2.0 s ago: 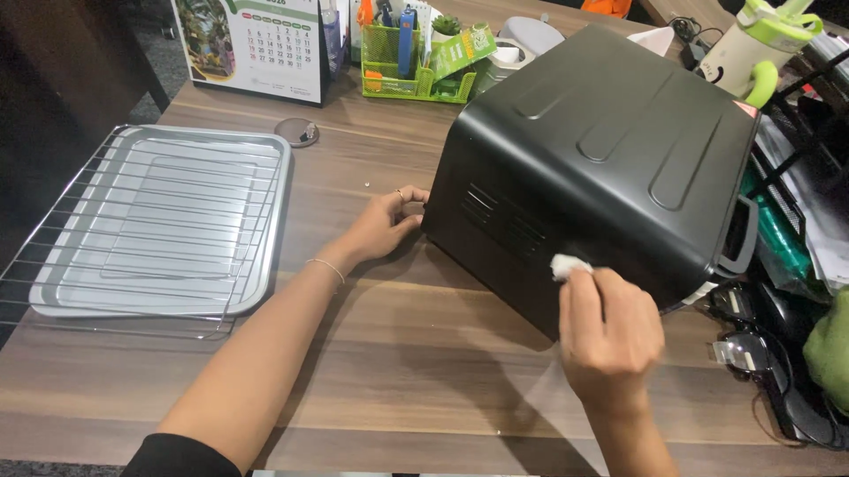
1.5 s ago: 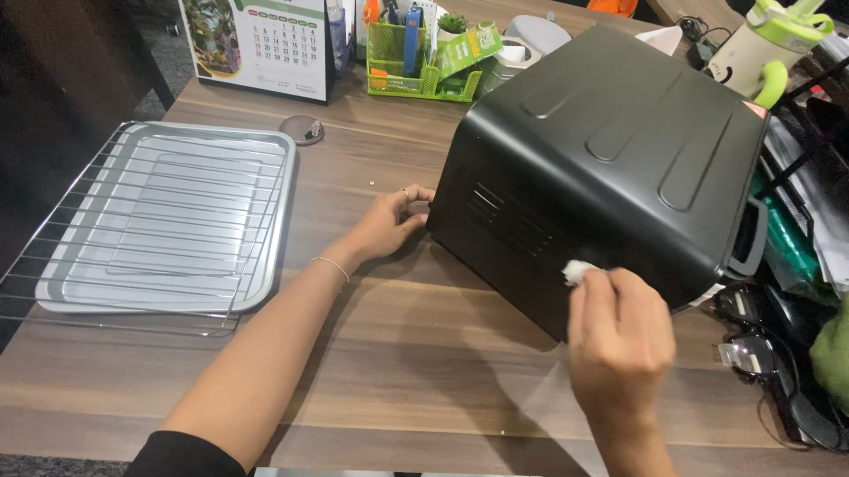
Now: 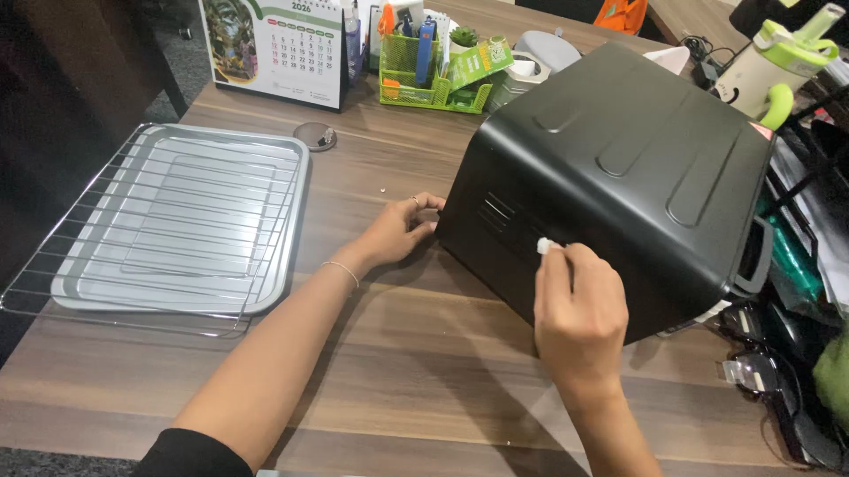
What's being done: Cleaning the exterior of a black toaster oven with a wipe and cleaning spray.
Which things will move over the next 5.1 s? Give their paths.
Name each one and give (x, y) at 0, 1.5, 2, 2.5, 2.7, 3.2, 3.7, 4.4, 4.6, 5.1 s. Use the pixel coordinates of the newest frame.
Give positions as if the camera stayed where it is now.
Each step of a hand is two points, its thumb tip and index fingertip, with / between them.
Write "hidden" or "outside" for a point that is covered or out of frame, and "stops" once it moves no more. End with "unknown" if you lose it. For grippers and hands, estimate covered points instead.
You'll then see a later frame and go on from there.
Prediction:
small crumpled white wipe: (547, 246) (521, 246) (513, 248) (508, 251) (566, 300) (568, 295) (574, 299) (555, 270) (569, 289) (571, 290)
right hand: (546, 251)/(552, 243) (524, 255)/(528, 246) (513, 258)/(517, 253) (511, 262)/(514, 256) (564, 310)/(570, 302) (562, 307)/(570, 298) (571, 305)/(582, 297) (554, 283)/(562, 274) (563, 303)/(571, 291) (567, 302)/(575, 294)

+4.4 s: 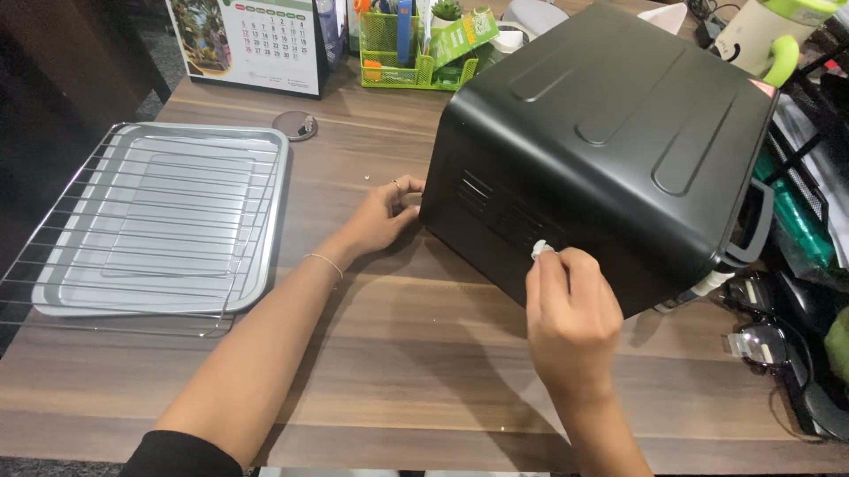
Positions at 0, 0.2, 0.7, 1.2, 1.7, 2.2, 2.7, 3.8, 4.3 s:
small crumpled white wipe: (541, 249) (557, 268) (560, 270) (556, 273) (563, 277) (467, 206) (464, 208) (448, 190) (450, 182)
right hand: (542, 263)/(548, 254) (552, 283)/(559, 270) (556, 282)/(563, 273) (552, 282)/(560, 277) (560, 286)/(569, 281) (464, 211)/(470, 214) (464, 215)/(469, 215) (449, 200)/(456, 203) (452, 191)/(456, 196)

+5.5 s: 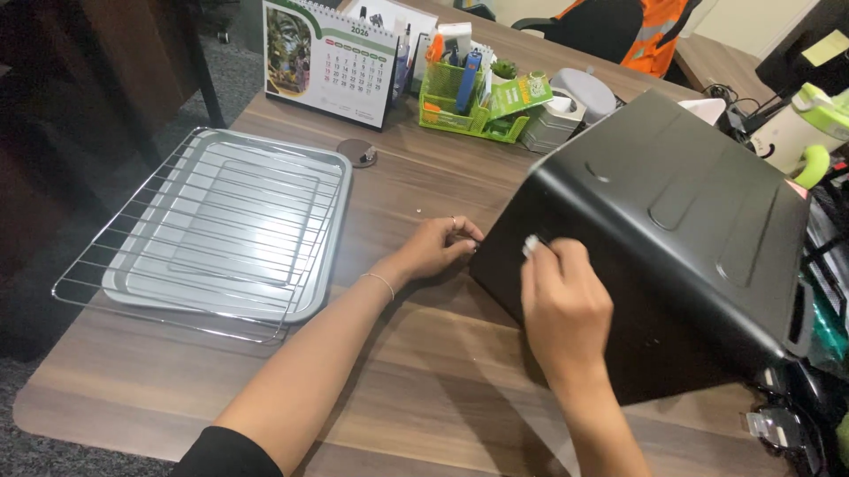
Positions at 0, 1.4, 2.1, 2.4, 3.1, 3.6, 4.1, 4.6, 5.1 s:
black toaster oven: (647, 245) (655, 266) (675, 283) stops
small crumpled white wipe: (531, 245) (564, 296) (566, 306) (556, 357) (835, 435) (656, 456) (732, 415) (591, 402) (469, 306)
left hand: (472, 246)/(478, 239) (484, 301)/(486, 296) (476, 299)/(477, 293) (469, 289)/(478, 283) (471, 291)/(479, 280) (468, 292)/(473, 289) (471, 296)/(480, 290) (467, 293)/(465, 290) (469, 292)/(470, 285)
right hand: (529, 254)/(533, 255) (574, 313)/(582, 299) (563, 330)/(575, 307) (548, 375)/(560, 362) (831, 446)/(848, 432) outside/(654, 458) (715, 430)/(730, 410) (590, 426)/(587, 406) (461, 341)/(467, 325)

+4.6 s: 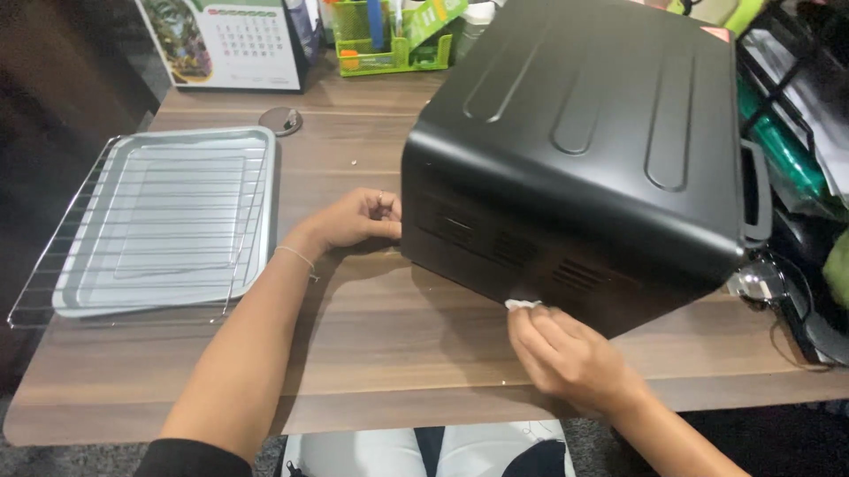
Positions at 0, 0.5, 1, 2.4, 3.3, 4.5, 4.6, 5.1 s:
small crumpled white wipe: (521, 305) (393, 245) (549, 321) (522, 270) (404, 185) (378, 150) (415, 160) (696, 201)
right hand: (525, 328)/(517, 310) (392, 282)/(395, 264) (563, 350)/(553, 324) (536, 287)/(522, 277) (418, 219)/(416, 191) (410, 163)/(393, 148) (456, 172)/(432, 159) (722, 203)/(715, 196)

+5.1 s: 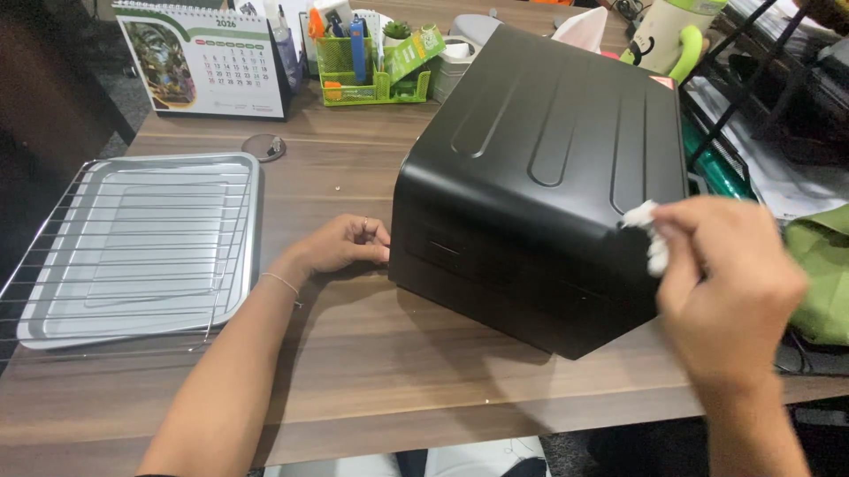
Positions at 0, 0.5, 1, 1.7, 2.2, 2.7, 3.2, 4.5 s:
black toaster oven: (541, 188) (541, 188) (541, 188) (483, 173) (486, 181) (471, 157) (406, 180) (423, 157)
small crumpled white wipe: (646, 225) (586, 298) (603, 295) (632, 75) (610, 81) (593, 96) (571, 115) (554, 201)
left hand: (387, 255)/(387, 253) (386, 258)/(383, 258) (380, 254)/(392, 249) (314, 182)/(316, 171) (448, 211)/(449, 167) (331, 122)/(364, 115) (276, 106)/(288, 87) (260, 103)/(266, 54)
right hand: (667, 226)/(662, 221) (594, 318)/(586, 305) (626, 322)/(621, 310) (645, 73)/(641, 66) (620, 80)/(618, 76) (605, 90)/(606, 84) (583, 113)/(578, 109) (556, 207)/(567, 196)

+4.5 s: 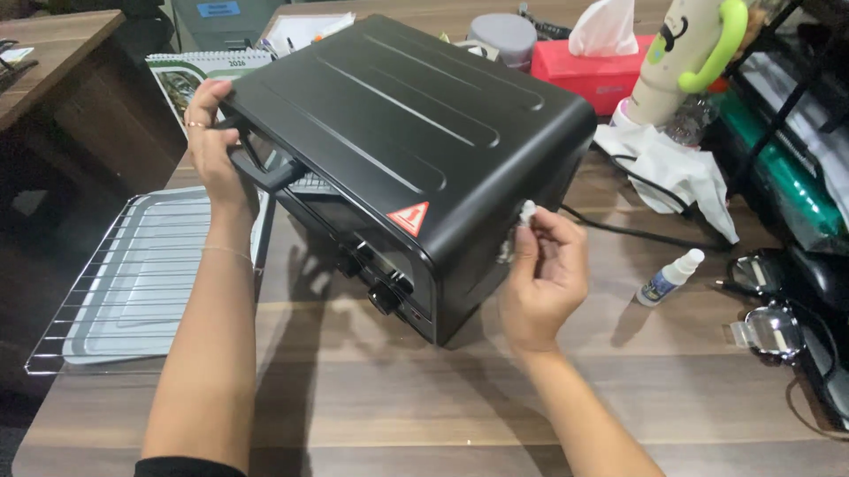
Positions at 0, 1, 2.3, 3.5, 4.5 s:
small crumpled white wipe: (523, 220) (465, 270) (471, 268) (485, 254) (481, 262)
left hand: (227, 137)/(229, 89) (216, 131)/(200, 92) (369, 173)/(380, 144) stops
right hand: (524, 226)/(536, 214) (467, 279)/(479, 271) (470, 275)/(488, 284) (482, 262)/(511, 263) (486, 274)/(490, 263)

